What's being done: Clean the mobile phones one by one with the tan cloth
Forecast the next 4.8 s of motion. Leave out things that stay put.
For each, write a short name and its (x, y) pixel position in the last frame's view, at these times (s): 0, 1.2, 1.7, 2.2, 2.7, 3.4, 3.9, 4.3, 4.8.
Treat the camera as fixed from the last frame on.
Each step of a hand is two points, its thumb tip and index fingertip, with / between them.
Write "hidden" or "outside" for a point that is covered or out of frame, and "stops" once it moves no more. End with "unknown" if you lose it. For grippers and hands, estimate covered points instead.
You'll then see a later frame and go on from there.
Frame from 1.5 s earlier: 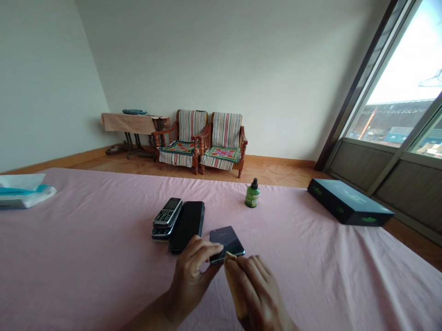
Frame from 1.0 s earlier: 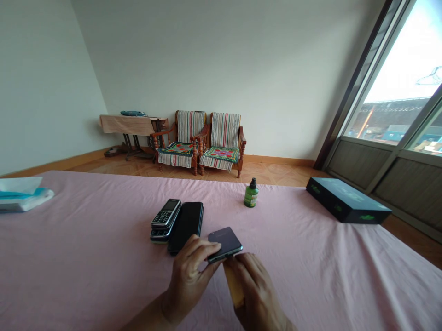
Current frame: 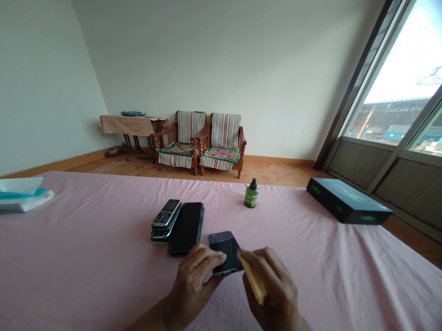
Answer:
tan cloth: (253, 278) (235, 235) (234, 259) (234, 307) (244, 240) (241, 244) (231, 245) (231, 246) (237, 246)
smartphone with teal back: (225, 253) (233, 268) (234, 268) (233, 261) (233, 267) stops
left hand: (226, 270)/(230, 263) (222, 306)/(235, 288) (221, 308)/(227, 296) (213, 300)/(222, 282) (219, 310)/(230, 271) (226, 319)/(232, 277) (228, 319)/(234, 279) (229, 320)/(233, 281) (228, 319)/(234, 277)
right hand: (253, 268)/(243, 254) (237, 232)/(227, 231) (233, 255)/(222, 252) (227, 299)/(220, 305) (243, 235)/(234, 232) (240, 241)/(232, 240) (234, 243)/(223, 243) (233, 242)/(224, 245) (241, 245)/(231, 248)

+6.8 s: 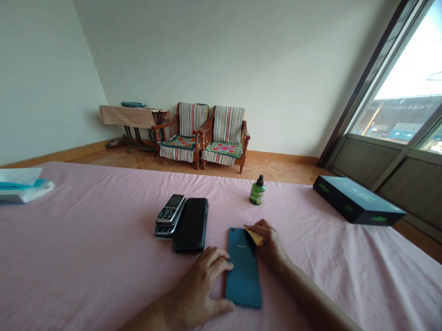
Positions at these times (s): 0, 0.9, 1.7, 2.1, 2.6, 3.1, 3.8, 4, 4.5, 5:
tan cloth: (255, 236) (265, 315) (238, 247) (251, 319) (257, 276) (247, 274) (260, 257) (260, 255) (302, 261) (316, 255)
smartphone with teal back: (242, 266) (242, 266) (242, 269) (242, 265) (242, 266) (237, 260) (229, 252) (230, 252) (257, 250) (292, 228)
left hand: (235, 315)/(236, 272) (236, 315)/(238, 273) (227, 311)/(230, 266) (232, 315)/(236, 264) (240, 315)/(245, 279) unknown
right hand: (253, 235)/(243, 227) (261, 306)/(245, 293) (236, 243)/(225, 238) (241, 313)/(229, 307) (247, 272)/(240, 272) (235, 263)/(227, 260) (254, 255)/(246, 251) (253, 251)/(246, 253) (295, 254)/(285, 251) (310, 249)/(300, 241)

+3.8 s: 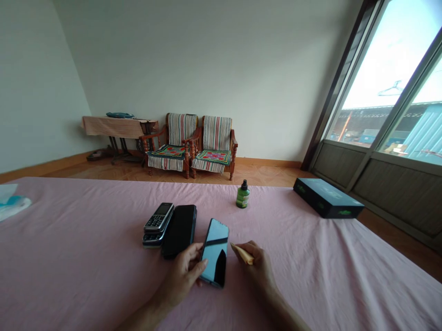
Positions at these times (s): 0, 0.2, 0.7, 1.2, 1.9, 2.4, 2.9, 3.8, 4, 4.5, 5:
tan cloth: (243, 255) (243, 252) (278, 254) (289, 247) (287, 247) (282, 252) (275, 257) (275, 257) (275, 257) (260, 280) (245, 246)
smartphone with teal back: (215, 252) (215, 252) (239, 247) (272, 227) (273, 229) stops
black smartphone with blue edges: (180, 229) (180, 229) (180, 229) (180, 229) (180, 229) (180, 229) (180, 228) (214, 247) (230, 256) (240, 263) (239, 264)
left hand: (211, 259)/(211, 247) (212, 259)/(211, 250) (238, 254)/(232, 250) (276, 236)/(274, 234) (269, 250)/(267, 226) (258, 255)/(258, 229) (186, 254)/(194, 237) (223, 263)/(228, 252) (244, 283)/(246, 267) (231, 300)/(237, 292) (228, 301)/(236, 293)
right hand: (238, 253)/(231, 251) (237, 250)/(231, 252) (271, 247)/(264, 246) (284, 242)/(277, 237) (280, 242)/(275, 238) (275, 246)/(270, 241) (268, 252)/(264, 249) (267, 251)/(262, 248) (266, 251)/(262, 248) (253, 275)/(244, 268) (248, 244)/(237, 242)

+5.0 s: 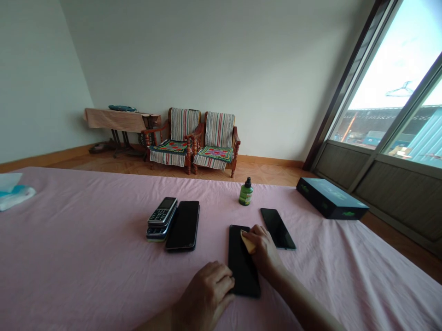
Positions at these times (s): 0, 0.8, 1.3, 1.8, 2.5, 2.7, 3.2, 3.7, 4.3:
tan cloth: (248, 243) (240, 234) (236, 235) (238, 275) (231, 239) (239, 237) (249, 234) (255, 266) (243, 228)
left hand: (231, 296)/(239, 288) (237, 301)/(238, 298) (238, 302)/(238, 297) (236, 297)/(237, 298) (235, 305)/(236, 298) (235, 305)/(238, 299) (236, 308)/(239, 298) (233, 302)/(239, 294) (231, 297)/(234, 293)
right hand: (251, 241)/(240, 239) (244, 233)/(232, 231) (238, 235)/(225, 230) (235, 267)/(225, 268) (237, 238)/(228, 242) (246, 236)/(236, 237) (251, 235)/(243, 236) (261, 268)/(248, 267) (246, 228)/(237, 230)

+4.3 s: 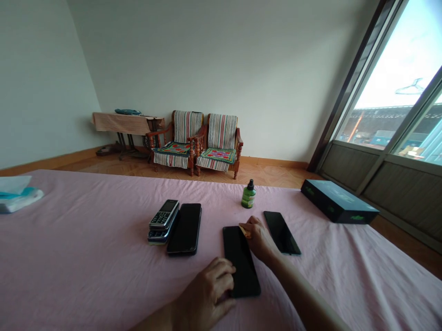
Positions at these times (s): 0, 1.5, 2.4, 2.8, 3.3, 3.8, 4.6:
tan cloth: (245, 232) (245, 286) (237, 292) (260, 308) (254, 314) (262, 284) (257, 300)
left hand: (233, 304)/(236, 300) (229, 304)/(224, 234) (229, 306)/(226, 234) (228, 308)/(236, 254) stops
right hand: (249, 232)/(240, 234) (241, 277)/(231, 280) (230, 282)/(225, 290) (247, 293)/(241, 302) (243, 304)/(234, 309) (253, 275)/(243, 279) (250, 283)/(238, 283)

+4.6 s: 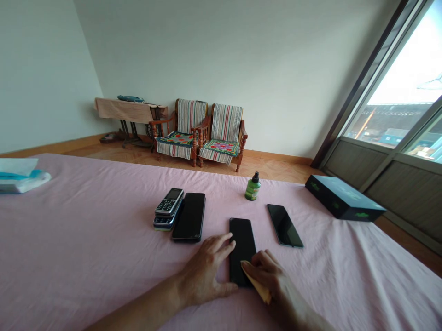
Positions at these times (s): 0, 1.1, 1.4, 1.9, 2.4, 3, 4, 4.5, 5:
tan cloth: (258, 286) (266, 280) (259, 255) (250, 241) (244, 220) (234, 257) (240, 221) (238, 247) (237, 243)
black smartphone with blue edges: (244, 251) (244, 250) (243, 250) (233, 242) (228, 244) (228, 236) stops
left hand: (235, 294)/(238, 244) (232, 292)/(242, 255) (235, 291)/(244, 256) (230, 271)/(239, 245) (225, 269)/(236, 250) (227, 271)/(232, 267) (228, 269)/(235, 272) stops
right hand: (252, 270)/(240, 270) (254, 275)/(244, 273) (249, 250)/(242, 245) (241, 236)/(233, 228) (241, 216)/(231, 207) (235, 250)/(220, 234) (239, 217)/(228, 211) (237, 241)/(223, 229) (237, 237)/(223, 225)

